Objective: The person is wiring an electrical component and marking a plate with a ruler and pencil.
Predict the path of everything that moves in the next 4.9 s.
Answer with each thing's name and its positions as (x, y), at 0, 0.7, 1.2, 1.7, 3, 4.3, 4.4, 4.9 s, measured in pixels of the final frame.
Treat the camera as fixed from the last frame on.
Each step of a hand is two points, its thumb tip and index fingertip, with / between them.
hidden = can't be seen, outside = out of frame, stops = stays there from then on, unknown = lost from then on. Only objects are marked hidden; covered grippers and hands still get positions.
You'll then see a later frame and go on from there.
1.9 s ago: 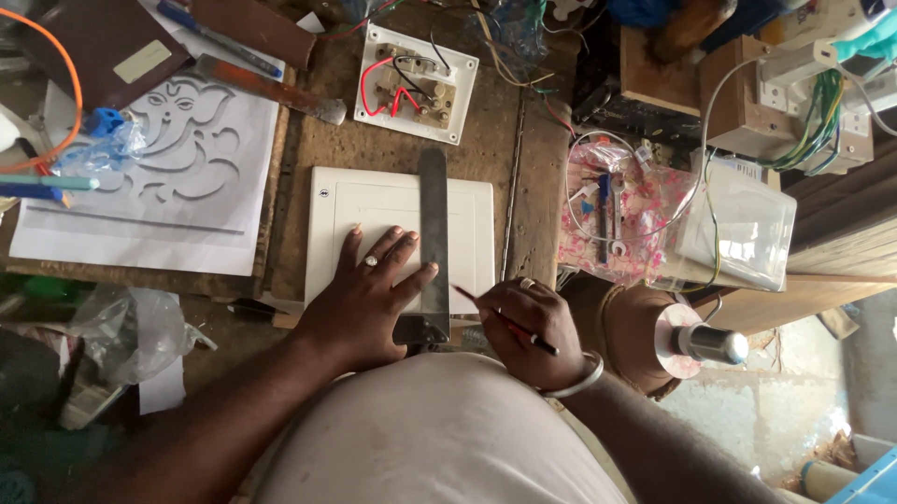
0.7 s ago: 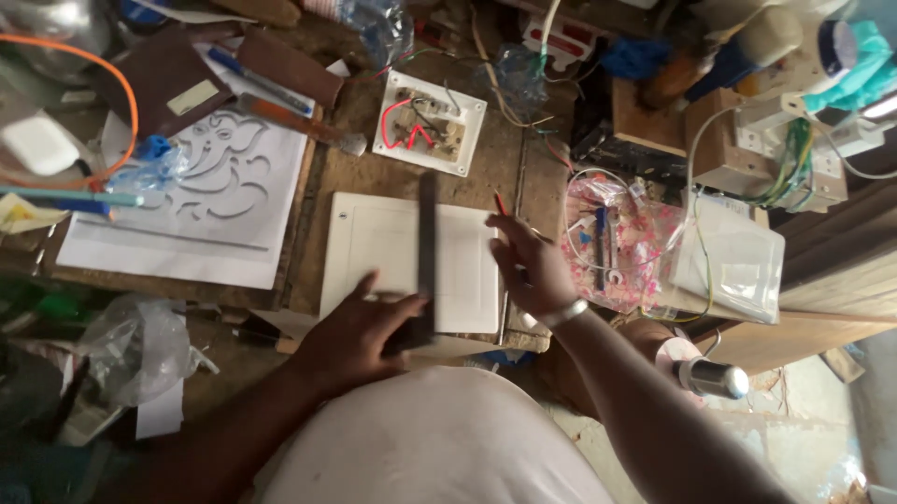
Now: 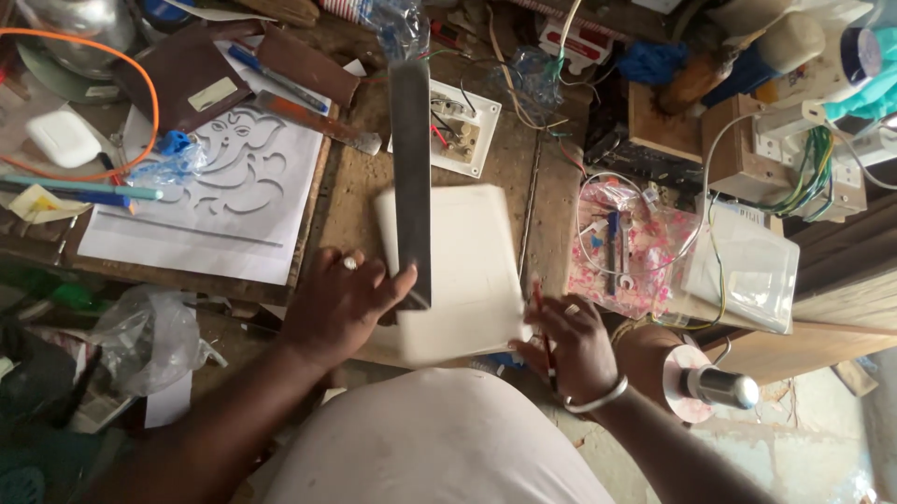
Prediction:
white plastic plate: (451, 273) (465, 264) (424, 262) (420, 269) stops
metal try square ruler: (412, 185) (422, 210) (427, 276) (445, 276) (450, 278) stops
red pencil: (545, 336) (543, 259) (501, 313) (500, 319) (524, 323) (510, 318) (508, 334) (528, 338)
left hand: (387, 290)/(414, 266) (395, 316)/(423, 279) (392, 356)/(414, 321) (428, 369)/(448, 296) (442, 379)/(454, 298) stops
right hand: (511, 346)/(525, 321) (503, 320)/(527, 252) (469, 343)/(485, 306) (477, 354)/(486, 321) (509, 326)/(503, 301) (488, 310)/(484, 305) (489, 327)/(484, 319) (497, 328)/(486, 321)

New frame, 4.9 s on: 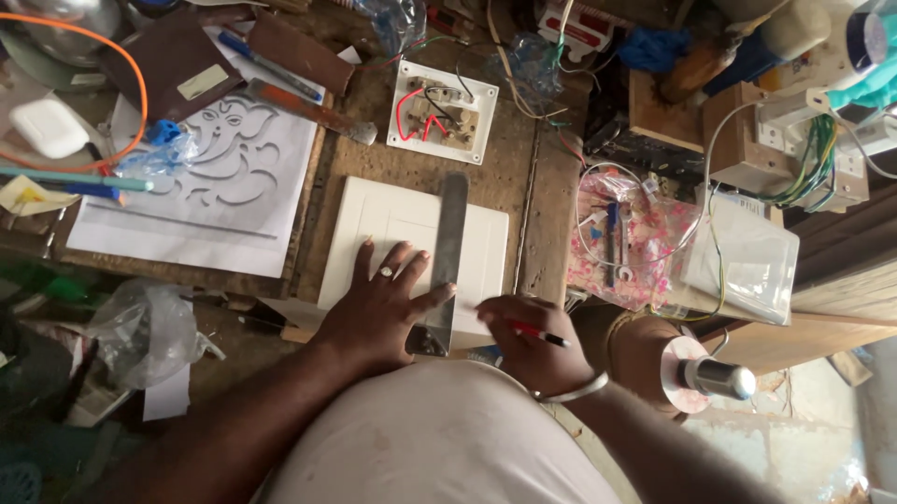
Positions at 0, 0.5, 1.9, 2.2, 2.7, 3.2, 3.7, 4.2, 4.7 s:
red pencil: (524, 328) (524, 307) (507, 279) (526, 302) (531, 277) (525, 280) (523, 283) stops
right hand: (493, 318)/(481, 311) (501, 303)/(496, 284) (484, 265)/(479, 250) (495, 286)/(486, 275) (498, 267)/(498, 253) (486, 276)/(490, 272) stops

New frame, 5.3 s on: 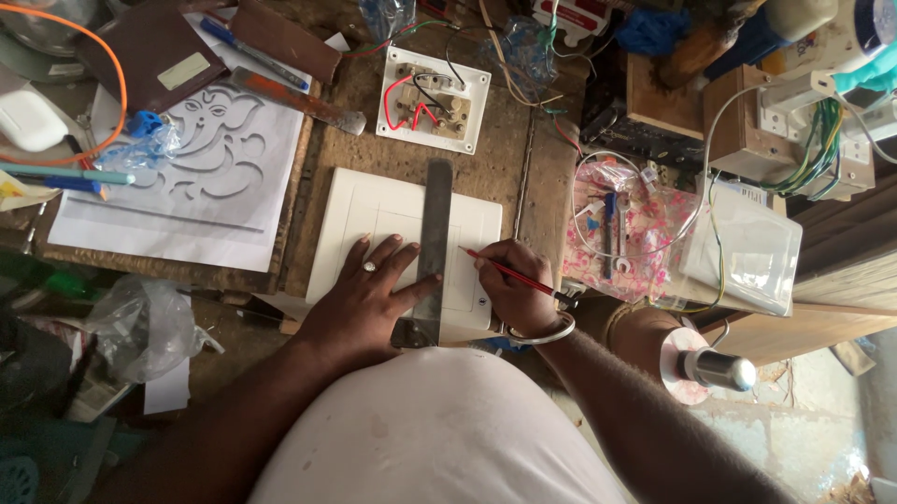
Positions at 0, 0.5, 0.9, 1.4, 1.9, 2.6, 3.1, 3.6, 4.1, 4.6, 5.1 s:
metal try square ruler: (433, 253) (433, 252) (434, 251) (433, 251) (431, 251) (430, 251) (366, 264) (230, 145) (241, 117) stops
red pencil: (517, 276) (517, 270) (525, 224) (524, 225) (523, 225) (527, 222) (532, 216) (449, 235) stops
left hand: (431, 349)/(436, 279) (427, 349)/(436, 279) (419, 342)/(435, 279) (419, 338)/(432, 277) (418, 338)/(432, 276) (417, 333)/(430, 276) (360, 321)/(359, 268) (265, 260)/(248, 199) (326, 243)/(309, 194) (328, 241)/(304, 191) (327, 240)/(302, 190)
right hand: (480, 262)/(484, 258) (479, 261)/(482, 256) (478, 227)/(477, 219) (480, 231)/(479, 225) (478, 231)/(478, 224) (481, 230)/(478, 227) (487, 214)/(486, 208) (405, 234)/(404, 226) stops

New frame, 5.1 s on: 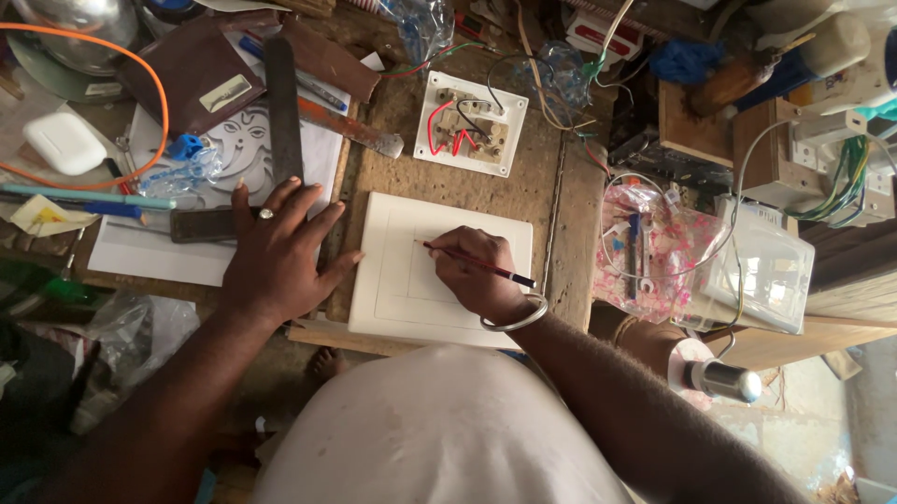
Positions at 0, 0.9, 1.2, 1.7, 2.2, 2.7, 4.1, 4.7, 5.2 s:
white plastic plate: (442, 270) (442, 270) (442, 270) (442, 281) (536, 262) (515, 271) stops
red pencil: (476, 263) (478, 264) (489, 255) (522, 272) (616, 284) (605, 301) (564, 260) stops
right hand: (435, 255)/(438, 247) (436, 254)/(440, 248) (444, 248)/(442, 239) (489, 277)/(500, 234) (593, 281)/(606, 272) (578, 267)/(580, 242) (529, 244)/(528, 242) stops

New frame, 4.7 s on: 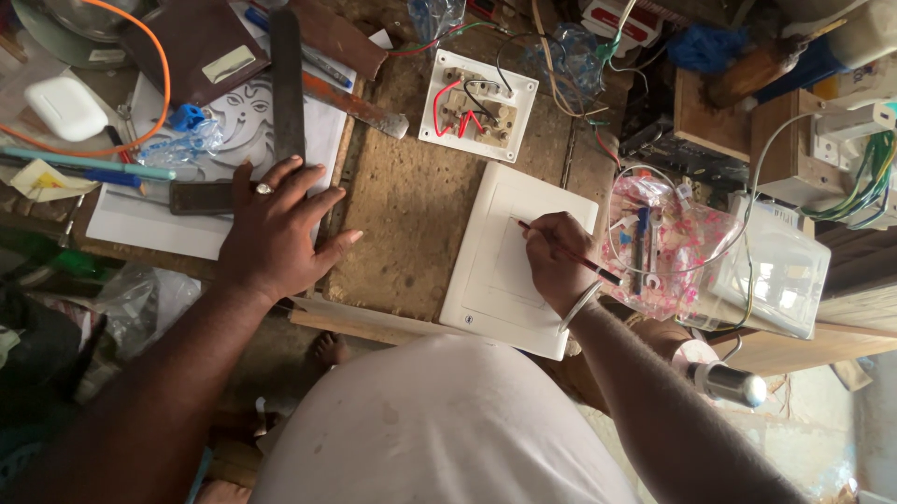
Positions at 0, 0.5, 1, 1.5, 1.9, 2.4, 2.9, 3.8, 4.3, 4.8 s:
white plastic plate: (520, 260) (520, 260) (520, 260) (520, 260) (520, 260) (522, 265) (503, 239) stops
red pencil: (568, 252) (566, 251) (566, 252) (567, 250) (592, 240) (601, 268) (593, 303) (544, 231) stops
right hand: (533, 233)/(534, 231) (532, 232)/(533, 230) (534, 232)/(536, 230) (534, 231)/(533, 229) (562, 218)/(555, 202) (575, 313)/(581, 235) (568, 275)/(566, 260) (508, 219)/(506, 216) stops

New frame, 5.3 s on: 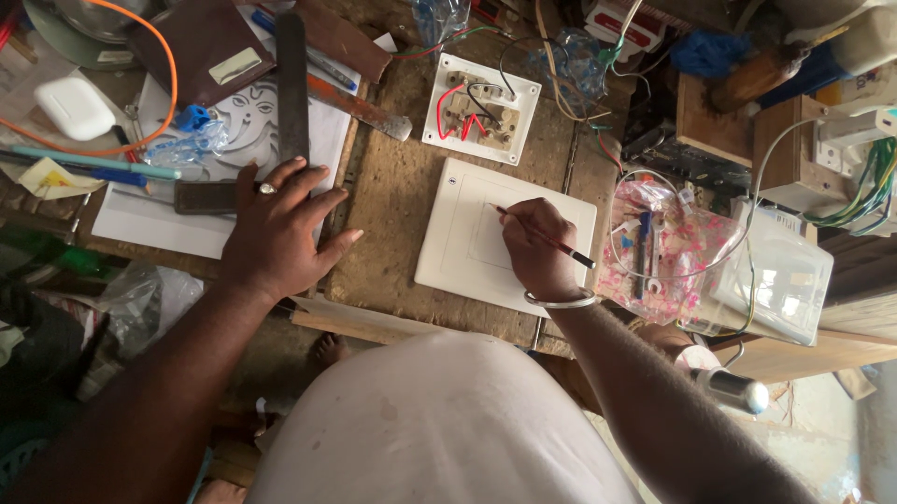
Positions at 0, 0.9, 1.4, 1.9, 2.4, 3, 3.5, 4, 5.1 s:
white plastic plate: (506, 239) (506, 239) (506, 239) (506, 239) (506, 239) (453, 251) (455, 253) (433, 247) (873, 367)
red pencil: (544, 237) (561, 230) (638, 270) (606, 296) (620, 294) (544, 328) (555, 351) (585, 365) outside
left hand: (353, 237)/(339, 196) (353, 237)/(337, 198) (352, 239)/(337, 198) (351, 237)/(336, 195) (350, 239)/(334, 194) (356, 250)/(342, 204) (364, 308)/(346, 269) (340, 281)/(347, 276) (377, 277)/(367, 236)
right hand: (508, 217)/(510, 216) (524, 215)/(521, 211) (587, 250)/(581, 245) (556, 278)/(552, 276) (590, 261)/(587, 252) (506, 344)/(523, 288) (518, 344)/(531, 316) (531, 343)/(548, 330) outside/(890, 431)

